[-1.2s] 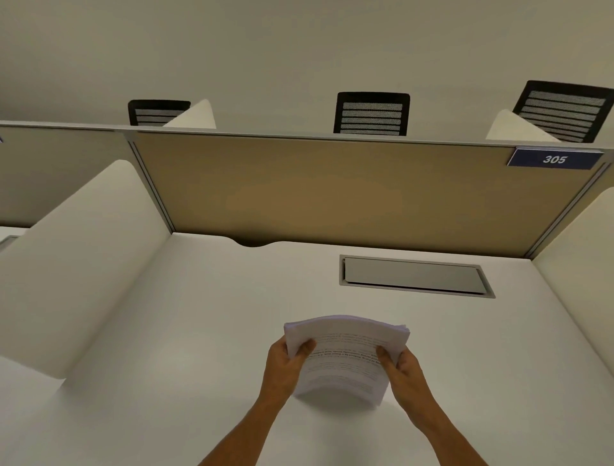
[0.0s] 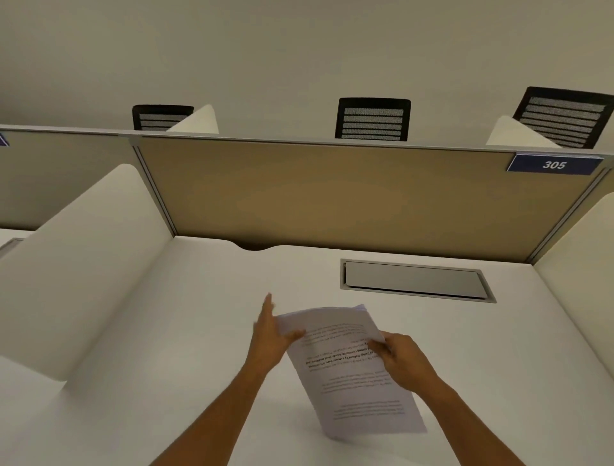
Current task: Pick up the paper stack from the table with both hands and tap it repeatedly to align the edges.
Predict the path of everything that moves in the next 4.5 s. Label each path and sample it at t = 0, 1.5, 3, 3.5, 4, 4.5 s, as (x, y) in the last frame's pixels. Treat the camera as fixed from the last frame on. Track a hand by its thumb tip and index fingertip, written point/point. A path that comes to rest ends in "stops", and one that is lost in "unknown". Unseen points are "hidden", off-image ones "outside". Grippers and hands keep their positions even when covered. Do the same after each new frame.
stack of printed paper: (349, 371) (332, 359) (332, 371) (331, 366) (332, 369) (333, 349)
left hand: (308, 328)/(276, 296) (282, 343)/(288, 338) (288, 346)/(287, 340) (284, 353)/(284, 344) stops
right hand: (369, 341)/(360, 346) (387, 360)/(382, 357) (389, 351)/(380, 343) (374, 364)/(374, 354) (376, 356)/(376, 363) (375, 358)/(373, 348)

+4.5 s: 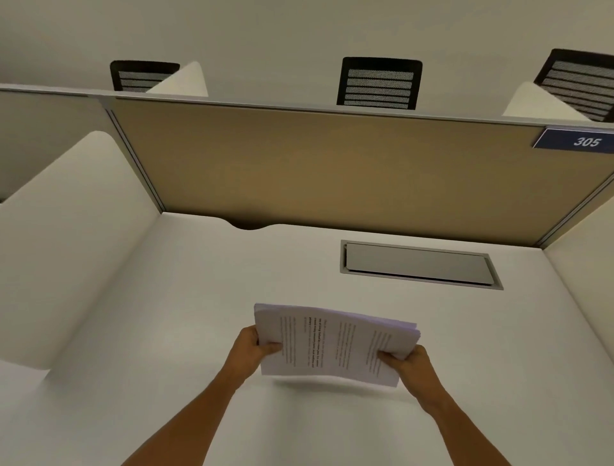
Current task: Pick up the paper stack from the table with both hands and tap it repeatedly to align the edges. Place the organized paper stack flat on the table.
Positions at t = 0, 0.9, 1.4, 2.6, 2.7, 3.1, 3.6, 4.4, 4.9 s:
stack of printed paper: (333, 344) (333, 356) (334, 360) (322, 372) (315, 379) (285, 407) (226, 364) (154, 275) (161, 264)
left hand: (280, 348)/(282, 333) (280, 362)/(283, 347) (279, 364)/(283, 351) (256, 340)/(234, 310) (257, 336)/(251, 312) (249, 380)/(245, 382) (187, 359)/(189, 362) (126, 274)/(118, 279) (138, 264)/(129, 264)
right hand: (378, 354)/(377, 345) (378, 371)/(379, 357) (378, 372)/(378, 358) (370, 350)/(367, 351) (362, 354)/(359, 355) (331, 361)/(328, 360) (290, 344)/(283, 347) (194, 295)/(187, 293) (189, 274)/(185, 272)

